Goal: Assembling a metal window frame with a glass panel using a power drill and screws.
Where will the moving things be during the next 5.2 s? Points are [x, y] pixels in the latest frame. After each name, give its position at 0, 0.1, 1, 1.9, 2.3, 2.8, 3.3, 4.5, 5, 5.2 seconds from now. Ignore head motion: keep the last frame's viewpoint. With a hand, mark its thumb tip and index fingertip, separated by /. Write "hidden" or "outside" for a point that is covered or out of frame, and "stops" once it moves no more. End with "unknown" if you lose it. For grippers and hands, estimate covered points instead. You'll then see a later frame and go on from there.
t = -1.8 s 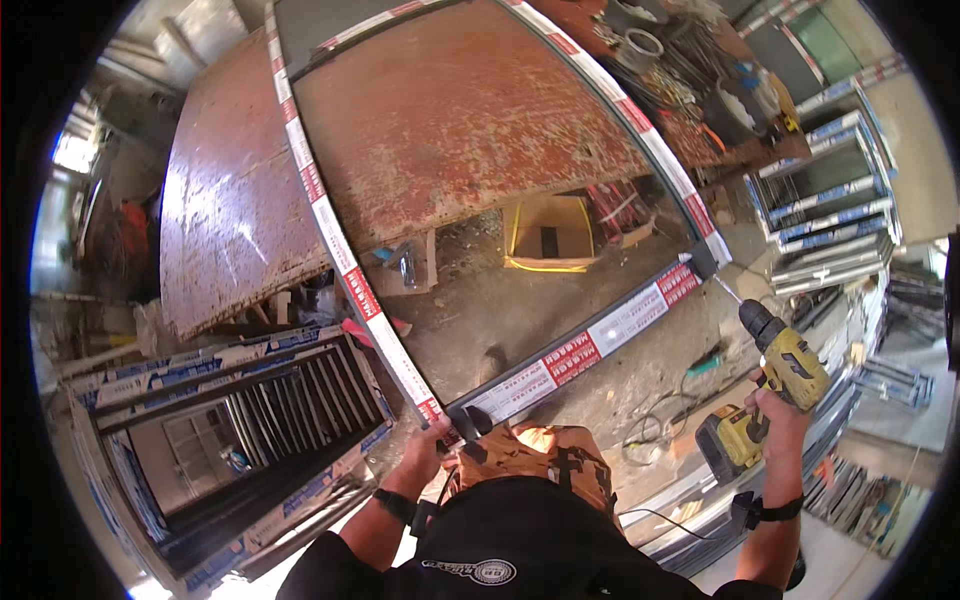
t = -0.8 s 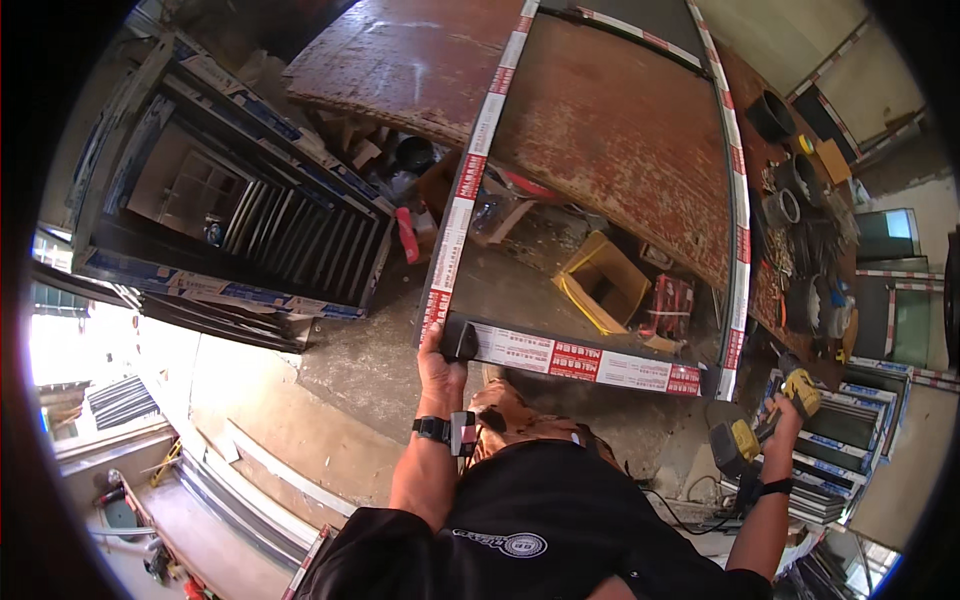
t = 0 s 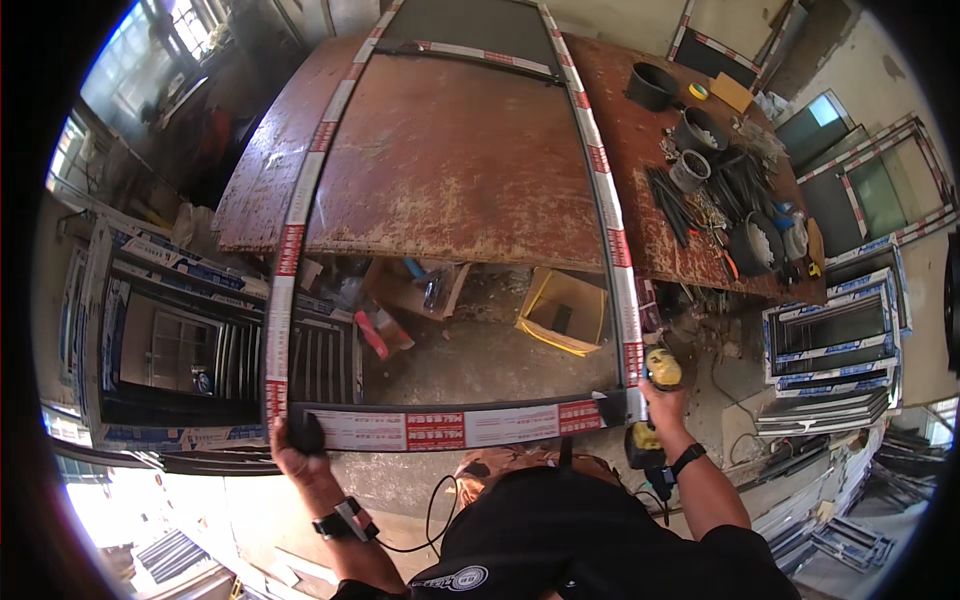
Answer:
metal window frame with glass and red-white tape: [450, 202] [437, 199] [302, 174] [438, 223] [551, 263] [515, 262] [500, 251] [472, 230] [481, 228] [480, 219]
yellow and black cordless drill: [658, 382] [640, 388] [749, 276] [788, 20] [805, 57] [730, 31] [686, 70] [610, 146] [748, 169] [774, 210]
left hand: [277, 416]/[284, 408] [241, 416]/[248, 406] unknown
right hand: [643, 382]/[652, 374] [622, 389]/[632, 380] [749, 259]/[738, 252] outside [792, 40]/[794, 31] [706, 23]/[697, 20] [668, 68]/[662, 49] [601, 153]/[605, 142] [749, 184]/[720, 164] [777, 222]/[750, 201]

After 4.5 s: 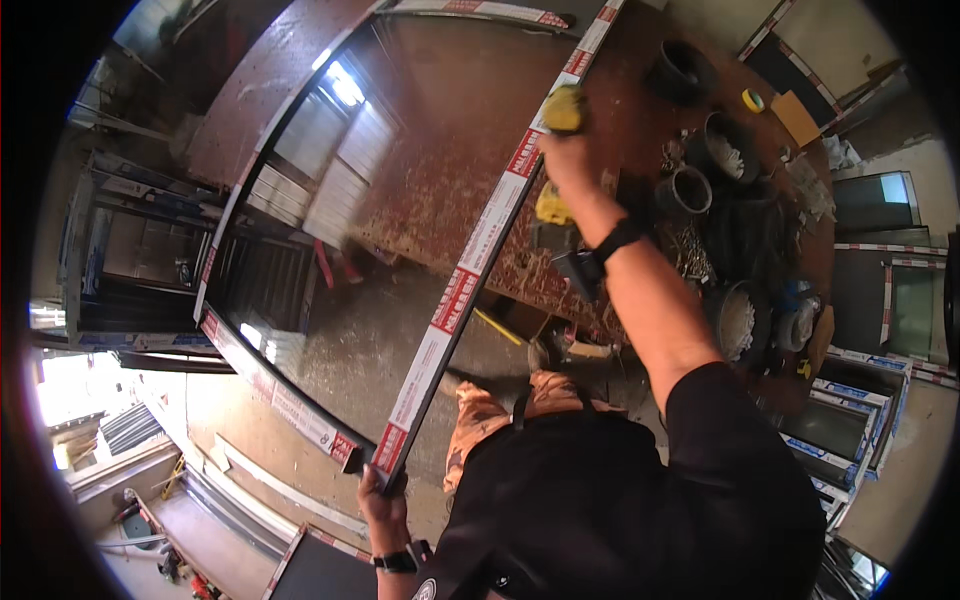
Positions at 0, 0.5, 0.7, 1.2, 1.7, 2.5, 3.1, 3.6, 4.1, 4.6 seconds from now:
metal window frame with glass and red-white tape: [390, 195] [389, 197] [388, 186] [392, 181] [405, 178] stops
yellow and black cordless drill: [562, 127] [716, 239] [743, 325] [781, 355] [778, 366] [793, 369] [793, 363] [790, 374] [790, 376] [788, 366]
left hand: [364, 465]/[379, 455] [391, 449]/[404, 447] [396, 445]/[412, 444] [405, 440]/[424, 443] [427, 460]/[407, 448] [662, 197]/[657, 191] [660, 187]/[661, 177] [657, 188]/[654, 183] [665, 173]/[659, 172] [666, 157]/[667, 161]
right hand: [545, 134]/[558, 120] [698, 272]/[673, 207] [727, 356]/[714, 285] [768, 375]/[764, 322] [761, 389]/[762, 341] [784, 391]/[773, 360] [781, 384]/[774, 350] [776, 394]/[771, 361] [775, 395]/[772, 363] [773, 387]/[771, 354]

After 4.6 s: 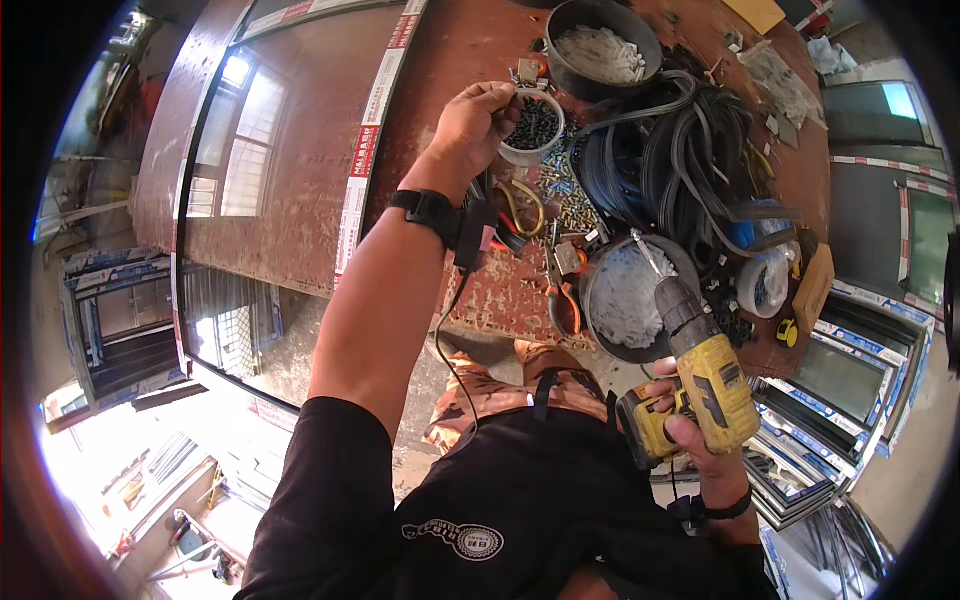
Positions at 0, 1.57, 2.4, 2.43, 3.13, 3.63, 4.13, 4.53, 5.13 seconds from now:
metal window frame with glass and red-white tape: [273, 183] [273, 183] [273, 183] [273, 183] [273, 183] [271, 202] [253, 201] [232, 219] [226, 257]
yellow and black cordless drill: [705, 387] hidden [105, 446] [106, 443] [111, 408] [120, 393] [141, 378] [137, 372] [139, 369]
small black screw: hidden hidden [167, 481] [167, 479] [167, 445] [159, 399] [180, 382] stops
left hand: [508, 87]/[511, 90] [203, 488]/[203, 475] [170, 491]/[165, 478] [169, 489]/[164, 476] [168, 452]/[163, 440] [187, 381]/[193, 379] [190, 366]/[185, 360] [190, 366]/[189, 364] [189, 371]/[180, 363]

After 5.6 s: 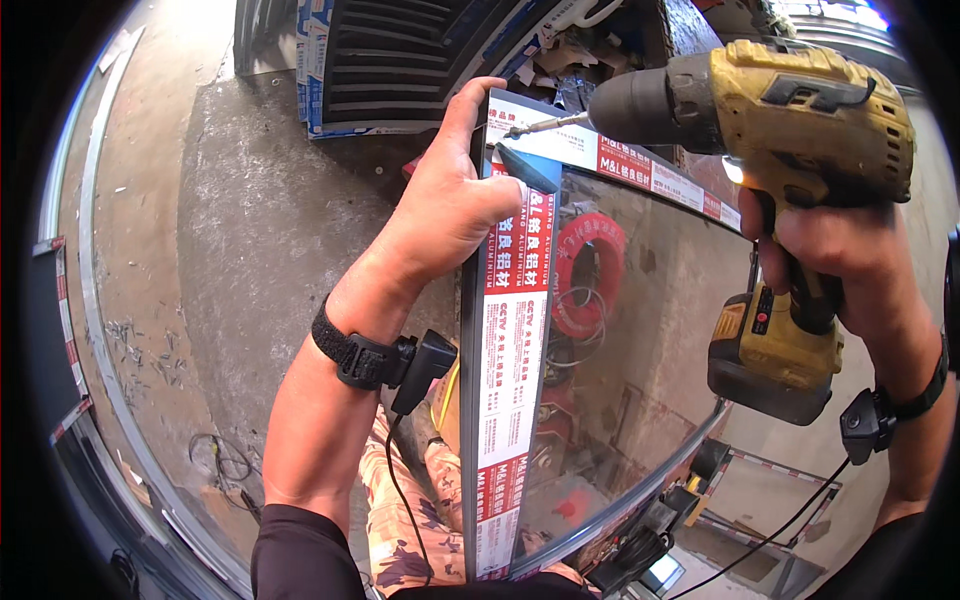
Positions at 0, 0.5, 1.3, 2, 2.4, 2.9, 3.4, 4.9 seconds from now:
metal window frame with glass and red-white tape: [653, 345] [650, 342] [607, 365] [583, 335] stops
yellow and black cordless drill: [787, 157] [788, 143] [775, 413] [691, 538] [654, 594] outside outside outside
small black screw: hidden hidden hidden hidden hidden outside outside [794, 328]
left hand: [521, 190]/[513, 92] [526, 185]/[513, 91] [481, 153]/[451, 81] [570, 468]/[574, 463] [577, 502]/[573, 497] outside/[647, 597] [811, 592]/[777, 591] [691, 194]/[677, 183]
right hand: [797, 222]/[754, 183] [792, 215]/[754, 182] [775, 379]/[754, 333] [685, 553]/[683, 528] outside/[642, 586] outside outside outside/[729, 573]

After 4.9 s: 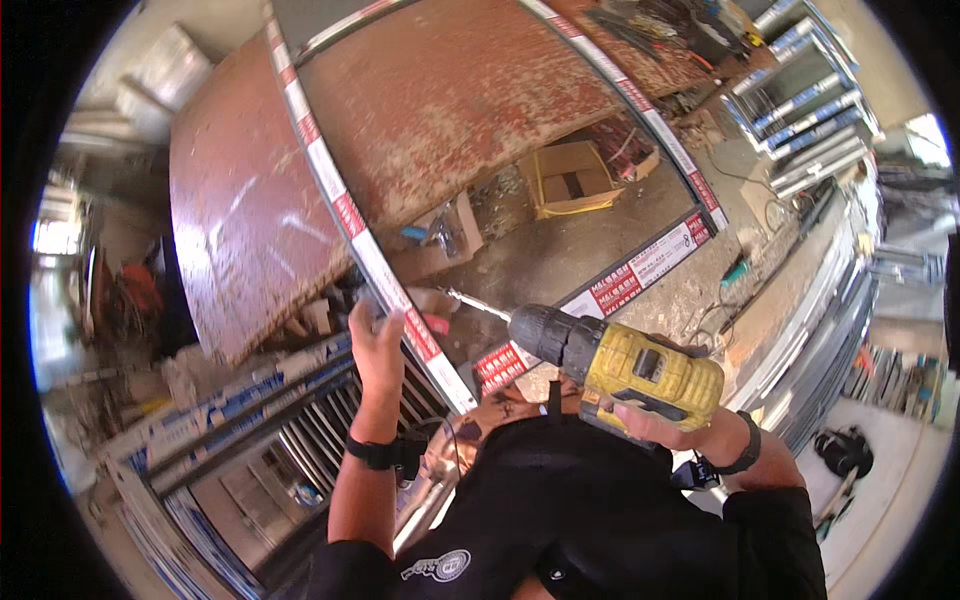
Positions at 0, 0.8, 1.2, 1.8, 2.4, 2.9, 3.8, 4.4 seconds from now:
metal window frame with glass and red-white tape: [473, 157] [473, 157] [473, 157] [494, 107] [498, 107] [508, 96] [555, 132] [583, 123]
yellow and black cordless drill: [638, 375] [731, 368] [776, 402] [707, 441] [745, 430] [746, 399] [811, 247] [807, 223]
small black screw: [446, 289] [694, 238] [765, 288] [685, 324] [719, 321] [721, 299] [744, 235] [758, 178]
left hand: [396, 312]/[383, 300] [492, 348]/[489, 349] outside [739, 180]/[748, 172] [746, 178]/[731, 166] [753, 163]/[728, 158] [757, 188]/[731, 184] [754, 175]/[728, 172]
right hand: [620, 422]/[603, 383] [709, 394]/[728, 354] [754, 416]/[767, 395] [685, 428]/[693, 416] [702, 415]/[706, 407] [713, 394]/[712, 391] [806, 252]/[806, 248] [800, 227]/[795, 225]

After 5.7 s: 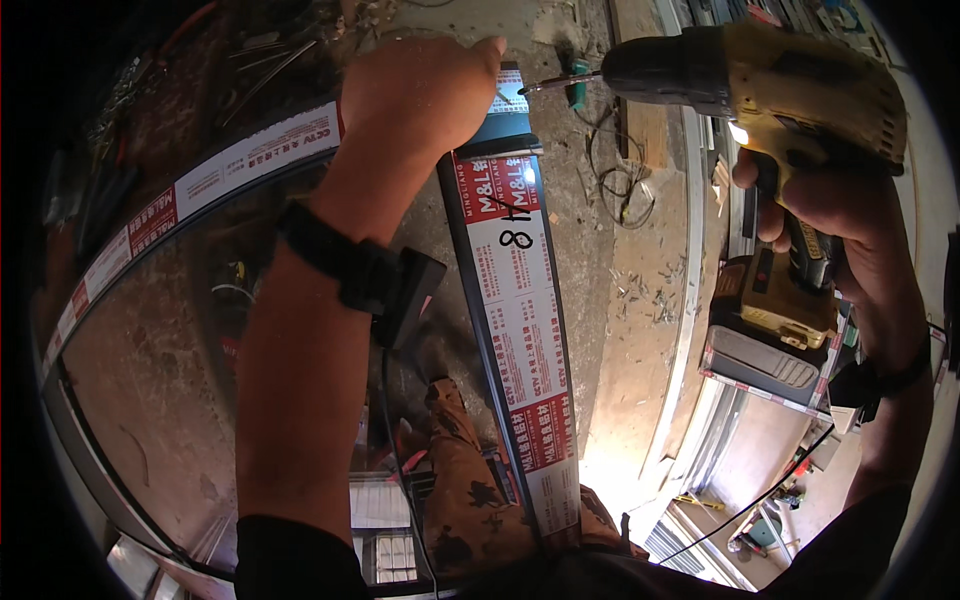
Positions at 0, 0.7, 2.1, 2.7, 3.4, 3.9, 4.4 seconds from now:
metal window frame with glass and red-white tape: [233, 367] [231, 420] [231, 420] [231, 420] [231, 378] [235, 380] [247, 371]
yellow and black cordless drill: [787, 135] [837, 214] [862, 221] [833, 206] [775, 122] [770, 109] [763, 100]
small black screw: [523, 91] [508, 114] [519, 73] [526, 107] [504, 93] [502, 96] [493, 105]
left hand: [497, 43]/[444, 88] [494, 86]/[526, 114] [494, 38]/[512, 59] [505, 62]/[514, 85] [470, 62]/[419, 98] [458, 64]/[423, 92] [459, 73]/[435, 82]
right hand: [803, 193]/[753, 137] [828, 285]/[807, 173] [838, 296]/[817, 178] [813, 272]/[784, 179] [773, 181]/[745, 157] [780, 172]/[730, 104] [765, 153]/[718, 93]

